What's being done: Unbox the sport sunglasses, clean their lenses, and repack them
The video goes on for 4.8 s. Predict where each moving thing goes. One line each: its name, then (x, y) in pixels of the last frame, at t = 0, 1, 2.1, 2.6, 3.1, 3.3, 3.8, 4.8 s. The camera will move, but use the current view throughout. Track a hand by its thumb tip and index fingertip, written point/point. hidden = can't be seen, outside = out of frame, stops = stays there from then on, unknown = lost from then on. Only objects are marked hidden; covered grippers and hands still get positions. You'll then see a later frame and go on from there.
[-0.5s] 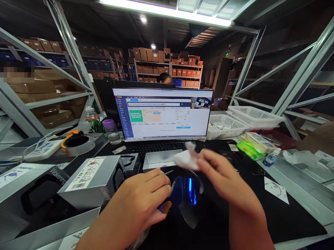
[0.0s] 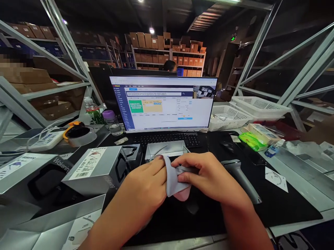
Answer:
mirrored sport sunglasses: (177, 185) (175, 176) (166, 150) (164, 156) (163, 154) (161, 155) (163, 157) (165, 153)
light grey cleaning cloth: (176, 179) (179, 173) (207, 132) (184, 141) (187, 145) (185, 147) (185, 146) (211, 141)
left hand: (173, 181)/(174, 183) (171, 177)/(173, 174) (156, 186)/(155, 177) (157, 148)/(170, 166) (154, 147)/(167, 169) (154, 148)/(166, 168) (158, 152)/(173, 169) (158, 151)/(170, 168)
right hand: (177, 178)/(170, 171) (183, 161)/(183, 152) (210, 127)/(213, 125) (190, 136)/(187, 135) (194, 136)/(190, 132) (191, 137)/(186, 133) (184, 151)/(185, 141) (227, 126)/(234, 121)

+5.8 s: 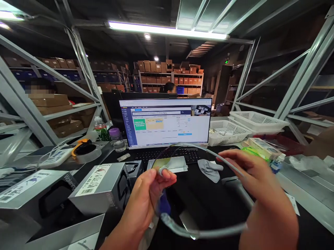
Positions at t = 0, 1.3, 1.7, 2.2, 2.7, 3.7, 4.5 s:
mirrored sport sunglasses: (163, 172) (184, 178) (187, 179) (176, 170) (167, 169) (167, 164) (156, 175)
left hand: (158, 166)/(167, 175) (171, 188)/(165, 200) (166, 189)/(161, 204) (161, 166)/(162, 168) (154, 160)/(152, 159) (152, 185)/(143, 168) (139, 201)/(146, 199)
right hand: (226, 160)/(220, 158) (188, 153)/(188, 153) (187, 151)/(185, 154) (189, 152)/(184, 151) (189, 159)/(181, 159) (191, 162)/(189, 159) (179, 180)/(183, 182)

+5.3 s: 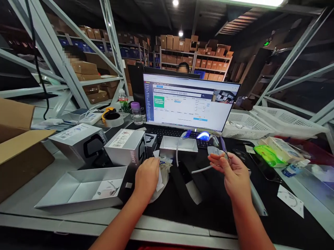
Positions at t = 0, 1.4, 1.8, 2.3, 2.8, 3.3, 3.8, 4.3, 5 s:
mirrored sport sunglasses: (202, 140) (202, 136) (202, 138) (198, 134) (197, 131) (198, 132) (194, 144) (192, 144) (185, 160)
white protective temple sleeve: (160, 180) (166, 182) (166, 179) (153, 178) (149, 185) (149, 185) (147, 187) (155, 202) (160, 192)
left hand: (158, 161)/(161, 163) (170, 164)/(171, 164) (170, 174)/(169, 172) (152, 162)/(157, 166) (155, 160)/(162, 163) (151, 160)/(161, 163) (152, 161)/(162, 166) (163, 179)/(166, 177) (156, 167)/(163, 168)
right hand: (221, 156)/(218, 156) (215, 157)/(214, 157) (213, 157)/(211, 158) (208, 161)/(209, 160) (208, 160)/(210, 160) (208, 162)/(210, 162) (204, 163)/(205, 163) (205, 159)/(205, 161) (200, 169)/(201, 172)

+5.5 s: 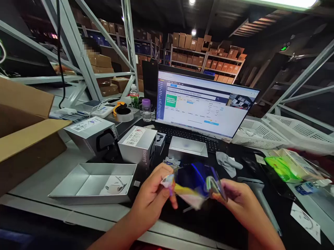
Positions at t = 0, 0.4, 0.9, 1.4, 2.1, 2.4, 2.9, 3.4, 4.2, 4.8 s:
mirrored sport sunglasses: (198, 182) (204, 159) (216, 158) (260, 169) (247, 214) (239, 210) (228, 209) (223, 207) (214, 203) (213, 206)
white protective temple sleeve: (189, 197) (204, 169) (215, 168) (254, 173) (236, 212) (239, 210) (232, 207) (226, 203) (215, 196) (216, 198)
grey drawstring pouch: (165, 189) (165, 189) (167, 182) (198, 168) (200, 166) (198, 165) (196, 163) (197, 164) (194, 173) (189, 165)
left hand: (171, 185)/(174, 192) (172, 164)/(174, 156) (165, 161)/(168, 162) (195, 191)/(201, 191) (210, 179)/(208, 186) (209, 178)/(208, 185) (220, 184)/(213, 192) (210, 171)/(203, 180) (204, 173)/(198, 174) (206, 182)/(209, 190)
right hand: (211, 194)/(215, 201) (224, 171)/(224, 169) (235, 170)/(232, 168) (277, 188)/(275, 189) (275, 241)/(270, 233) (262, 239)/(258, 229) (251, 234)/(245, 221) unknown

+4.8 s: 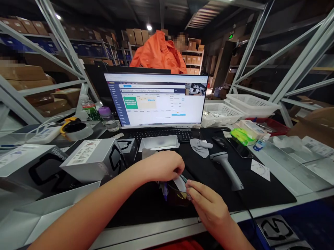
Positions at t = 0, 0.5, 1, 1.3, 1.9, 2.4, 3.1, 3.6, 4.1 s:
mirrored sport sunglasses: (177, 192) (180, 181) (171, 188) (170, 186) (151, 194) (146, 199) (144, 203) (147, 218) (141, 218)
white protective temple sleeve: (180, 184) (183, 183) (174, 194) (172, 189) (151, 190) hidden hidden hidden hidden
grey drawstring pouch: (154, 163) (155, 164) (155, 165) (149, 169) (131, 186) (130, 186) (127, 190) (129, 198) (124, 201)
left hand: (173, 173)/(175, 179) (151, 178)/(153, 185) (162, 182)/(164, 191) (154, 191)/(157, 202) (138, 208)/(142, 218) (125, 210)/(131, 215) (133, 211)/(136, 224) (127, 228)/(129, 243) (112, 225)/(118, 221)
right hand: (196, 198)/(185, 192) (195, 189)/(190, 187) (182, 207)/(176, 207) (185, 200)/(178, 195) (168, 193)/(159, 191) (161, 202)/(150, 198) (151, 205)/(147, 205) (145, 236)/(150, 241) (145, 226)/(139, 227)

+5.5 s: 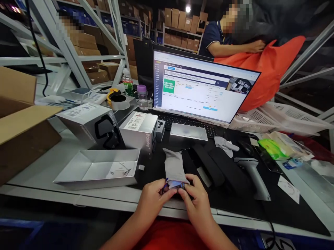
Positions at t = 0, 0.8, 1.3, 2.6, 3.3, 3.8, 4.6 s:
mirrored sport sunglasses: (175, 185) (169, 180) (179, 165) hidden hidden hidden hidden
grey drawstring pouch: (175, 169) (169, 168) (179, 163) (198, 185) (226, 179) (201, 163) (188, 173)
black sunglasses case: (201, 169) (201, 169) (201, 169) (201, 169) (201, 169) (200, 179) (194, 177)
left hand: (176, 186)/(167, 195) (159, 181)/(161, 192) (166, 164)/(158, 179) (182, 196)/(182, 204) (181, 183)/(190, 169) (190, 179)/(192, 182) (185, 187)/(180, 176)
right hand: (182, 188)/(175, 192) (171, 183)/(175, 183) (197, 171)/(189, 169) (255, 193)/(255, 188) (232, 191)/(231, 171) (205, 178)/(205, 166) (196, 182)/(191, 168)

